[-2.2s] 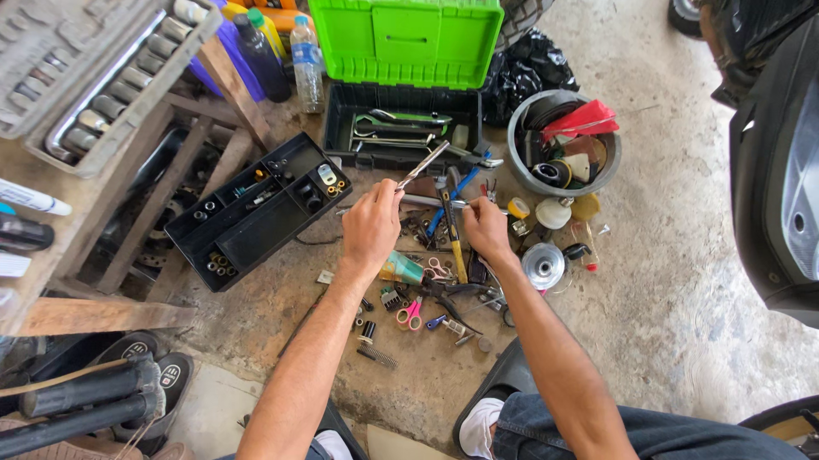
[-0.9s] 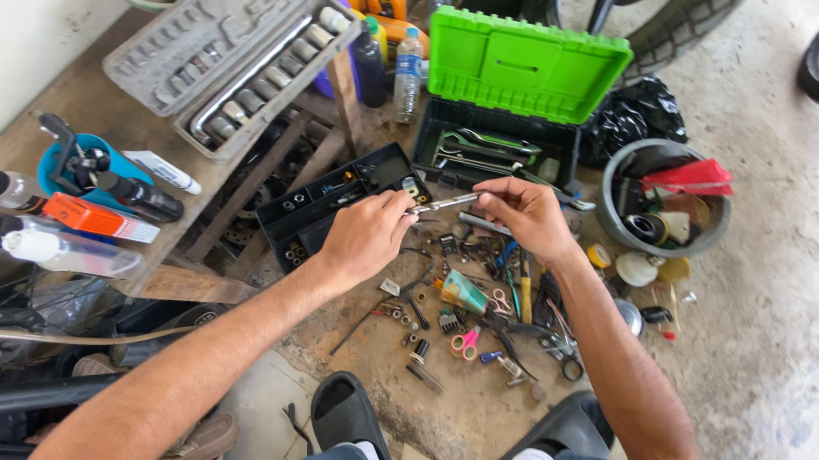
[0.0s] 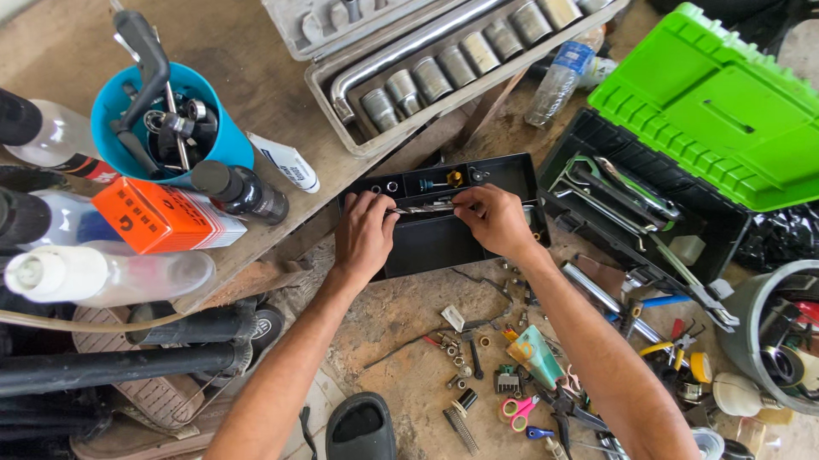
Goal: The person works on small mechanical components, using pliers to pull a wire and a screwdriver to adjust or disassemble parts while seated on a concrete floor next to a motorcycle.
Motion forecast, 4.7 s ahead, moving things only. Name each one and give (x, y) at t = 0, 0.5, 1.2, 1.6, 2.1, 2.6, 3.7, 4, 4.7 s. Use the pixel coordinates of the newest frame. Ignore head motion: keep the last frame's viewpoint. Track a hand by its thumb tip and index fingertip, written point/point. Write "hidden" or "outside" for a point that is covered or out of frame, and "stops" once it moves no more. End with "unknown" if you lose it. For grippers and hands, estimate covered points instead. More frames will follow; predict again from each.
long steel drill bit: (425, 208) (421, 208) hidden hidden (422, 227) stops
wire brush with teal and black handle: hidden hidden hidden hidden (660, 419) (660, 419) (660, 419) (660, 419) (611, 401)
left hand: (396, 214)/(390, 208) (394, 213)/(391, 213) (454, 224)/(436, 221) (584, 297)/(555, 284) (609, 337)/(606, 317) (555, 335)/(554, 332) (570, 353)/(567, 353) (550, 351)/(548, 339) (562, 308)/(558, 301)
right hand: (457, 211)/(457, 200) (451, 205)/(448, 199) (585, 252)/(592, 238) (711, 341)/(721, 324) (677, 372)/(679, 358) (612, 368)/(615, 357) (632, 377)/(634, 365) (634, 379)/(635, 368) (570, 364)/(571, 354)

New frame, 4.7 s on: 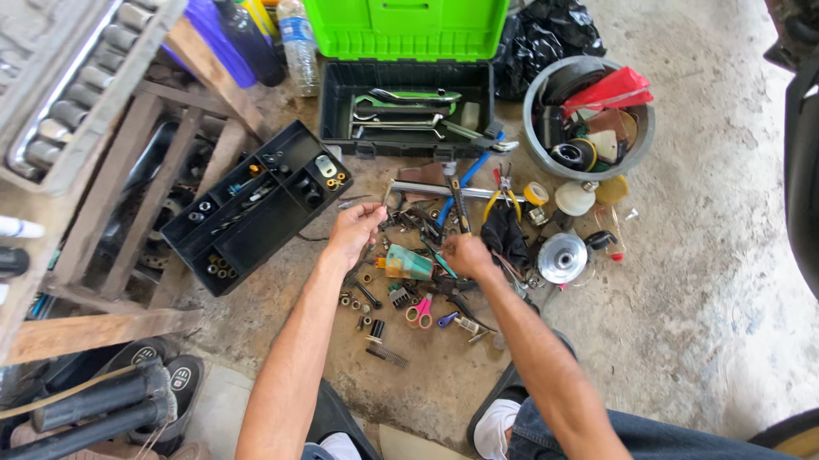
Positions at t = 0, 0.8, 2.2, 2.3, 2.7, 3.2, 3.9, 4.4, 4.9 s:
short metal bolt: (386, 195) (374, 168) (458, 210) (440, 196) (413, 186) (427, 183) (429, 185) (431, 185) (429, 192)
wire brush with teal and black handle: (438, 257) (459, 225) (522, 345) (538, 322) (451, 363) (472, 298) (461, 347) (497, 278) (502, 261)
left hand: (384, 212)/(385, 210) (373, 186)/(372, 178) (455, 225)/(443, 219) (437, 206)/(425, 201) (416, 194)/(404, 184) (418, 192)/(424, 198) (422, 202)/(432, 214) (423, 201)/(423, 197) (412, 201)/(434, 217)
right hand: (443, 255)/(444, 247) (469, 236)/(479, 232) (493, 211)/(482, 207) (513, 199)/(485, 199) (474, 223)/(463, 210) (479, 218)/(474, 204) (472, 217)/(461, 213) (496, 204)/(476, 211) (496, 205)/(483, 217)

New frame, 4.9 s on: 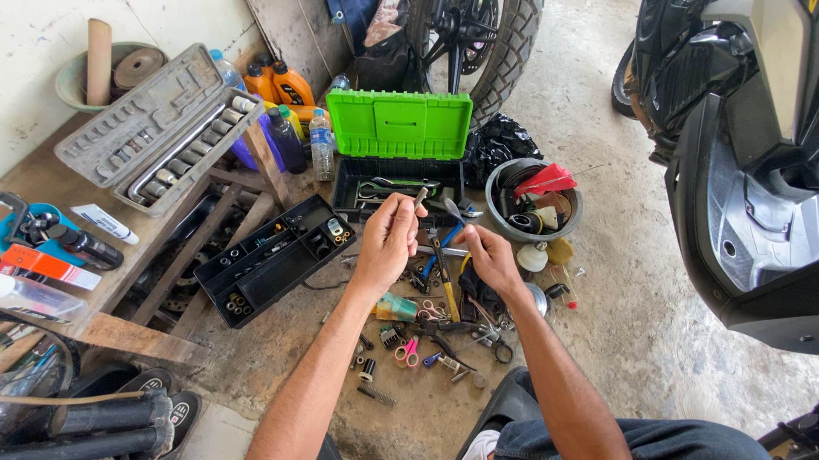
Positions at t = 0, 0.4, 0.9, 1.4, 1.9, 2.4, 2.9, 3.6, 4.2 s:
short metal bolt: (420, 199) (421, 202) (421, 214) (413, 211) (402, 211) (413, 213) (414, 210) (390, 270) (408, 270)
wire brush with teal and black handle: (462, 222) (447, 219) (450, 233) (433, 225) (452, 227) (460, 207) (461, 209) (459, 290) (458, 298)
left hand: (409, 203)/(423, 217) (419, 212)/(421, 215) (411, 213)/(426, 226) (402, 205)/(414, 215) (391, 199)/(405, 209) (402, 209)/(411, 224) (402, 211)/(422, 219) (391, 273)/(391, 271) (408, 273)/(411, 271)
right hand: (465, 229)/(458, 242) (453, 225)/(442, 240) (456, 234)/(453, 246) (441, 229)/(437, 243) (459, 232)/(453, 251) (466, 214)/(461, 234) (466, 223)/(462, 233) (456, 287)/(463, 286) (482, 283)/(481, 281)

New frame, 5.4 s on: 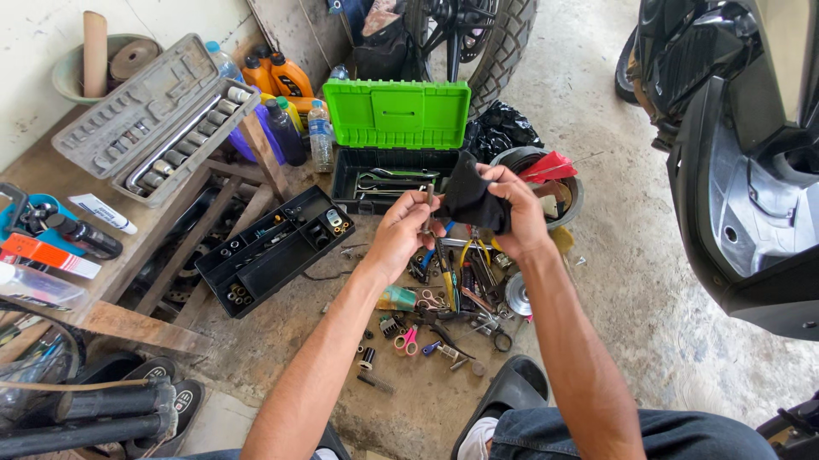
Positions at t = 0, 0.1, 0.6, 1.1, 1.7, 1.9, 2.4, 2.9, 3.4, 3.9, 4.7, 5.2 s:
short metal bolt: (430, 198) (440, 201) (437, 229) (422, 227) (405, 223) (385, 200) (432, 236) (436, 240) (392, 244) (366, 255) (257, 238) (257, 239)
black cloth: (471, 195) (466, 206) (474, 225) (460, 222) (490, 225) (484, 216) (446, 269) (464, 266) (450, 271) (458, 275) stops
left hand: (425, 207)/(434, 205) (435, 210)/(444, 210) (431, 234)/(433, 225) (456, 236)/(448, 224) (397, 235)/(402, 248) (397, 213)/(394, 215) (443, 240)/(440, 232) (444, 242)/(437, 235) (402, 249)/(403, 256) (370, 263)/(369, 258) (254, 243)/(249, 240) (248, 248)/(243, 249)
right hand: (493, 186)/(485, 180) (482, 194)/(471, 188) (480, 203)/(476, 195) (460, 204)/(461, 214) (497, 187)/(479, 195) (512, 192)/(489, 185) (446, 215)/(440, 229) (457, 227)/(448, 248) (446, 253)/(448, 247) (447, 273)/(457, 256) (304, 251)/(308, 231) (307, 249)/(310, 230)

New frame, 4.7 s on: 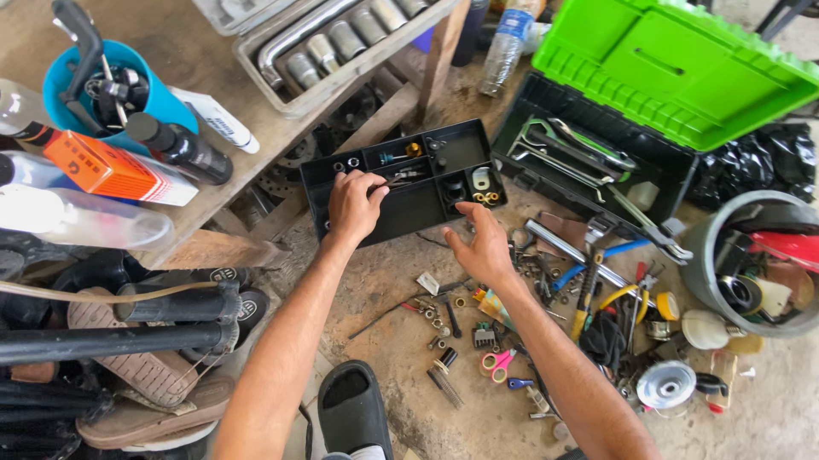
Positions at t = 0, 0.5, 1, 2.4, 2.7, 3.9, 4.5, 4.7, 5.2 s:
large black combination pliers: (541, 355) (541, 355) (541, 355) (541, 355) (541, 355) (547, 315) (608, 315) (630, 304) (646, 305)
teal squeeze tube: (496, 308) (496, 308) (496, 308) (496, 308) (496, 308) (499, 272) (438, 282) (452, 296) (519, 360)
left hand: (386, 189)/(382, 183) (371, 182)/(365, 180) (390, 177)/(382, 172) (535, 344)/(540, 333) (524, 333)/(531, 328) (519, 298)/(547, 291) (481, 278)/(497, 263) (488, 294)/(500, 272) (655, 325)/(641, 311)
right hand: (446, 232)/(460, 207) (447, 226)/(459, 202) (523, 224)/(534, 211) (622, 318)/(621, 312) (603, 325)/(606, 318) (574, 350)/(587, 324) (628, 357)/(653, 333) (641, 347)/(676, 329) (682, 355)/(657, 333)

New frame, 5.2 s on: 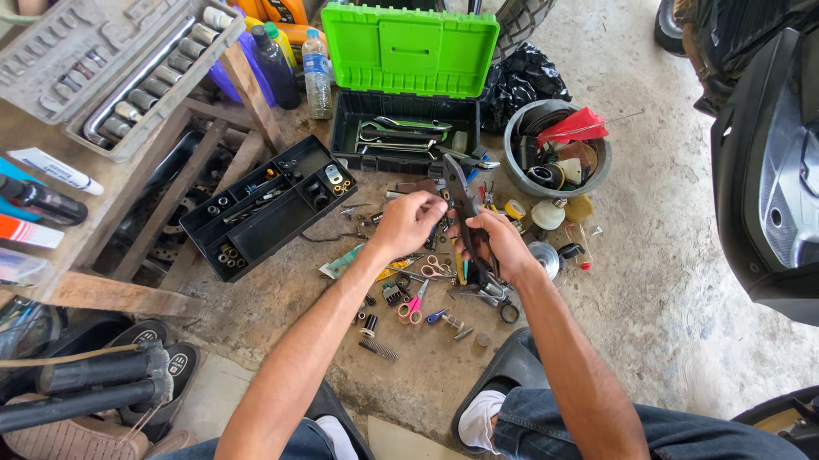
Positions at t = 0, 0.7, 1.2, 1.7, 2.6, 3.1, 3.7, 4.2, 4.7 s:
wire brush with teal and black handle: (466, 262) (466, 262) (466, 262) (466, 243) (468, 166) (433, 206) (425, 211) (477, 164) (508, 142)
large black combination pliers: (463, 208) (438, 184) (401, 196) (402, 200) (396, 189) (418, 179) (416, 186) stops
left hand: (442, 207)/(440, 205) (439, 198)/(442, 195) (397, 199)/(395, 205) (407, 213)/(399, 203) (409, 209)/(400, 200) (427, 212)/(418, 195) (429, 221)/(403, 182) (422, 225)/(414, 195) (422, 226)/(415, 203)
right hand: (472, 221)/(456, 216) (461, 208)/(457, 208) (487, 199)/(483, 202) (464, 252)/(471, 243) (473, 187)/(475, 181) (444, 219)/(446, 215) (437, 223)/(438, 218) (482, 181)/(477, 183) (504, 160)/(495, 165)

